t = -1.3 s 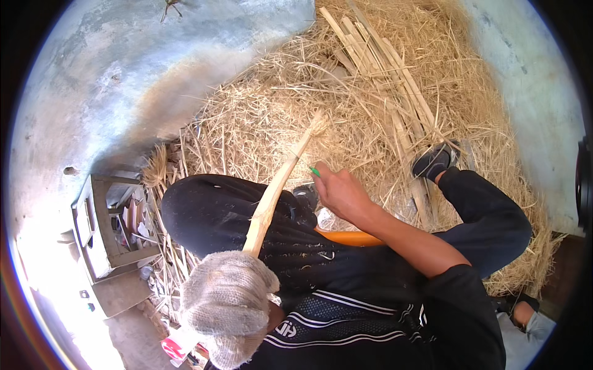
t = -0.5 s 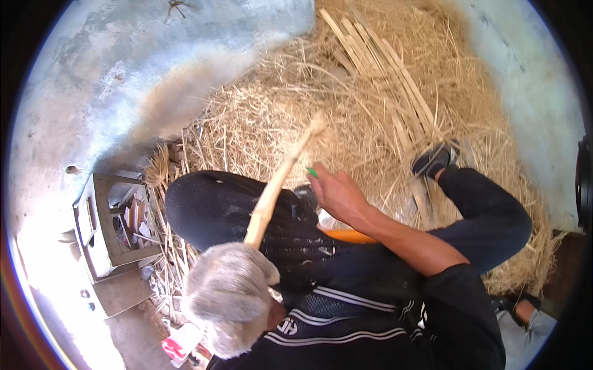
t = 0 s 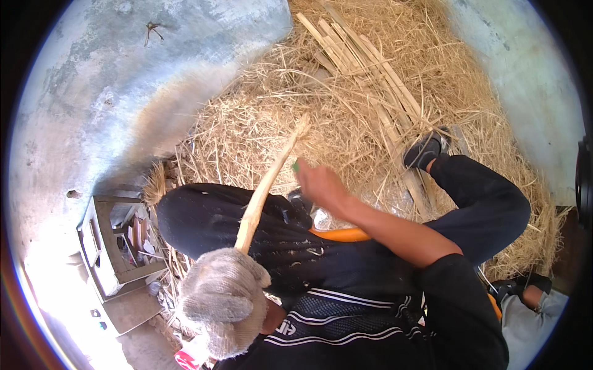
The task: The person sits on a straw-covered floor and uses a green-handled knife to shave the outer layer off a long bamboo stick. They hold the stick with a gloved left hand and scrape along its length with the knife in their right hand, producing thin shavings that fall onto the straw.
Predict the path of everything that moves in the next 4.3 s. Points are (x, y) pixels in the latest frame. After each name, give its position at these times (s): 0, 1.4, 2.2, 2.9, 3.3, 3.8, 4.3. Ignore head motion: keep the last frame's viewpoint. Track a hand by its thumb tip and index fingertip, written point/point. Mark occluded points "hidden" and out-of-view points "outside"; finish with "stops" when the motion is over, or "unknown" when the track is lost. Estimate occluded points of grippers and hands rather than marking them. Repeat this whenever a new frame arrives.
long bamboo stick: (262, 190) (273, 190) (269, 178) (263, 196) (274, 191) (271, 189) (280, 189)
green-handled knife: (296, 166) (309, 165) (295, 151) (300, 170) (305, 165) (274, 180) (314, 147)
left hand: (237, 317)/(243, 309) (266, 310)/(253, 308) (201, 291)/(219, 298) (160, 323)/(213, 301) (162, 323)/(214, 299) (160, 318)/(215, 301) (167, 321)/(225, 303)
right hand: (297, 172)/(304, 170) (309, 172)/(313, 171) (295, 158)/(302, 159) (296, 179)/(303, 174) (308, 176)/(309, 166) (282, 181)/(285, 174) (314, 152)/(322, 151)

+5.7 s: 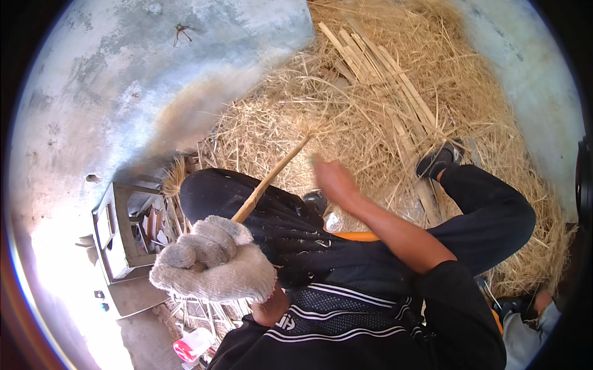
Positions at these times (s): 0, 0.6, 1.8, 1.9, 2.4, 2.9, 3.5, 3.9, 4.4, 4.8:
long bamboo stick: (261, 187) (250, 191) (258, 190) (258, 190) (254, 194) (252, 185) (246, 192) (248, 194) (251, 195) (256, 194)
green-handled knife: (313, 160) (277, 189) (300, 168) (305, 165) (277, 183) (282, 171) (295, 167) (308, 160) (305, 161) (309, 157)
left hand: (152, 276)/(199, 264) (144, 274)/(186, 260) (148, 276)/(197, 271) (148, 275)/(197, 267) (148, 274)/(190, 264) (146, 269)/(184, 259) (154, 264)/(189, 265) (158, 263)/(191, 266) (159, 262)/(192, 266) (159, 267)/(196, 265)
right hand: (315, 172)/(318, 163) (279, 196)/(285, 188) (300, 177)/(305, 170) (304, 163)/(310, 159) (282, 187)/(288, 181) (281, 177)/(289, 172) (296, 174)/(304, 171) (306, 164)/(312, 160) (304, 167)/(312, 166) (313, 168)/(316, 164)

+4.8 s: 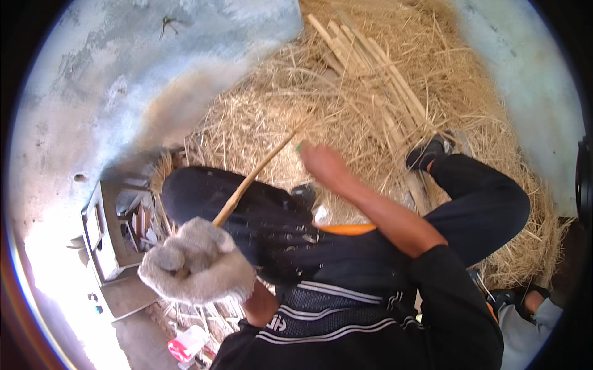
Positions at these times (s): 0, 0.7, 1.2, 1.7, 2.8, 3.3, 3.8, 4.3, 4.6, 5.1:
long bamboo stick: (246, 184) (232, 186) (224, 191) (224, 188) (243, 182) (251, 174) (245, 176) (239, 179) (244, 178) (248, 174)
green-handled knife: (300, 147) (277, 166) (264, 183) (284, 162) (307, 142) (283, 168) (302, 153) (295, 159) (298, 151) (284, 155)
left hand: (143, 265)/(182, 261) (143, 262)/(181, 265) (148, 267)/(189, 269) (153, 262)/(189, 267) (157, 266)/(195, 269) (185, 280)/(212, 272) (186, 279)/(210, 273) (184, 276)/(204, 271) (192, 275)/(206, 272) (184, 270)/(203, 270)
right hand: (305, 159)/(308, 155) (279, 169)/(284, 162) (270, 184)/(275, 178) (285, 171)/(289, 165) (308, 148)/(314, 146) (285, 174)/(291, 168) (302, 158)/(309, 154) (297, 166)/(303, 164) (305, 169)/(304, 156) (290, 163)/(295, 161)

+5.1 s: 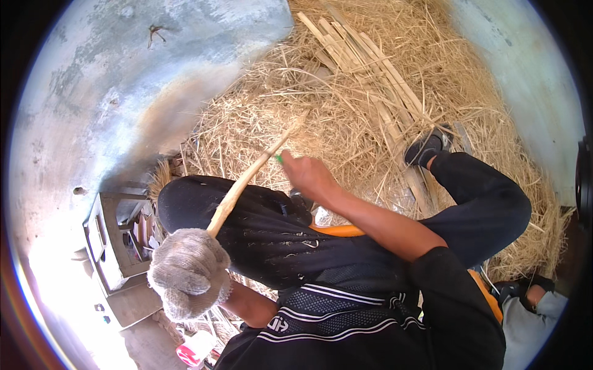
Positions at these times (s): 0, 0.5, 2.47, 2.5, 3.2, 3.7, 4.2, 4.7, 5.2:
long bamboo stick: (239, 186) (250, 186) (259, 179) (255, 179) (250, 180) (237, 172) (269, 178) (271, 187) (252, 184)
green-handled knife: (279, 158) (268, 182) (301, 153) (294, 155) (308, 144) (295, 146) (307, 132) (314, 146) (298, 145)
left hand: (182, 286)/(201, 284) (216, 295)/(226, 287) (219, 285)/(220, 283) (219, 285)/(220, 284) (196, 280)/(212, 280) (167, 263)/(186, 268) (220, 265)/(237, 262) (184, 270)/(215, 262) (171, 274)/(207, 271)
right hand: (286, 166)/(290, 163) (269, 190)/(275, 180) (298, 161)/(303, 157) (295, 164)/(301, 160) (311, 144)/(316, 145) (293, 151)/(301, 149) (316, 141)/(317, 136) (314, 150)/(317, 150) (297, 151)/(303, 150)

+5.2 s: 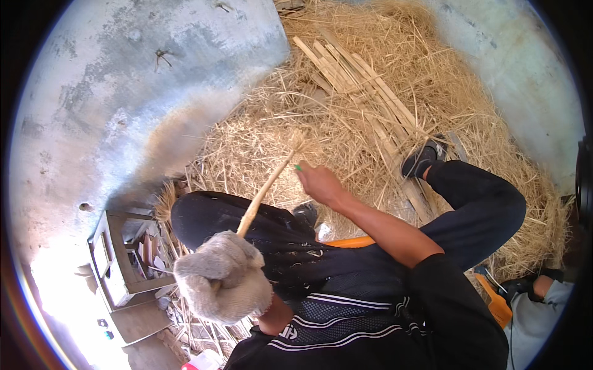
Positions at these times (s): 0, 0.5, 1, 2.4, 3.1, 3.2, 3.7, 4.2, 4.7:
long bamboo stick: (258, 197) (255, 194) (241, 201) (243, 204) (243, 208) (238, 208) (240, 209) (228, 211) (215, 213)
green-handled knife: (298, 167) (302, 171) (282, 187) (278, 190) (265, 206) (284, 187) (289, 184) (282, 187) (298, 160)
left hand: (187, 274)/(220, 273) (185, 268)/(210, 267) (168, 268)/(191, 271) (172, 271)/(200, 276) (171, 277)/(200, 276) (165, 275)/(195, 273) (163, 274)/(198, 274) (163, 276)/(200, 276) (159, 265)/(196, 260)
right hand: (298, 173)/(303, 172) (298, 179)/(305, 177) (283, 195)/(289, 192) (277, 195)/(282, 191) (271, 207)/(275, 200) (282, 195)/(286, 189) (289, 191)/(293, 186) (291, 193)/(295, 187) (298, 171)/(304, 163)

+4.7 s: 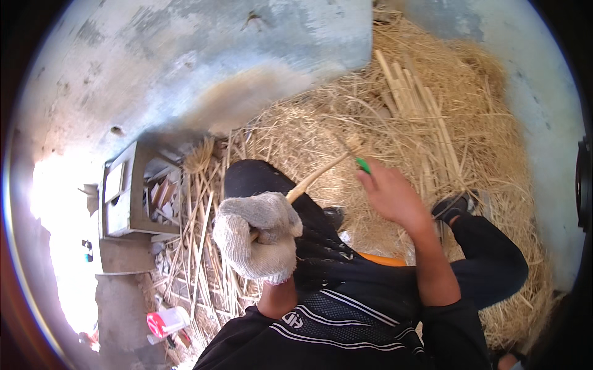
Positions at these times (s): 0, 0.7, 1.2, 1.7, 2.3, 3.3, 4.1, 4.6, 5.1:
long bamboo stick: (302, 186) (332, 170) (326, 152) (320, 165) (320, 186) (314, 198) (333, 200) (338, 199) (332, 200)
green-handled knife: (362, 165) (349, 173) (327, 186) (352, 174) (318, 190) (327, 196) (327, 195) (356, 171) (340, 188)
left hand: (219, 218)/(261, 224) (243, 180)/(285, 191) (245, 192)/(282, 205) (222, 196)/(261, 214) (217, 219)/(257, 222) (214, 236)/(255, 231) (241, 244)/(278, 248) (249, 248)/(283, 250) (265, 254)/(284, 253)
right hand: (361, 174)/(366, 169) (348, 181)/(354, 177) (326, 190)/(328, 184) (349, 178)/(354, 176) (318, 196)/(318, 184) (330, 207)/(328, 191) (332, 202)/(329, 190) (357, 178)/(360, 170) (341, 198)/(343, 192)

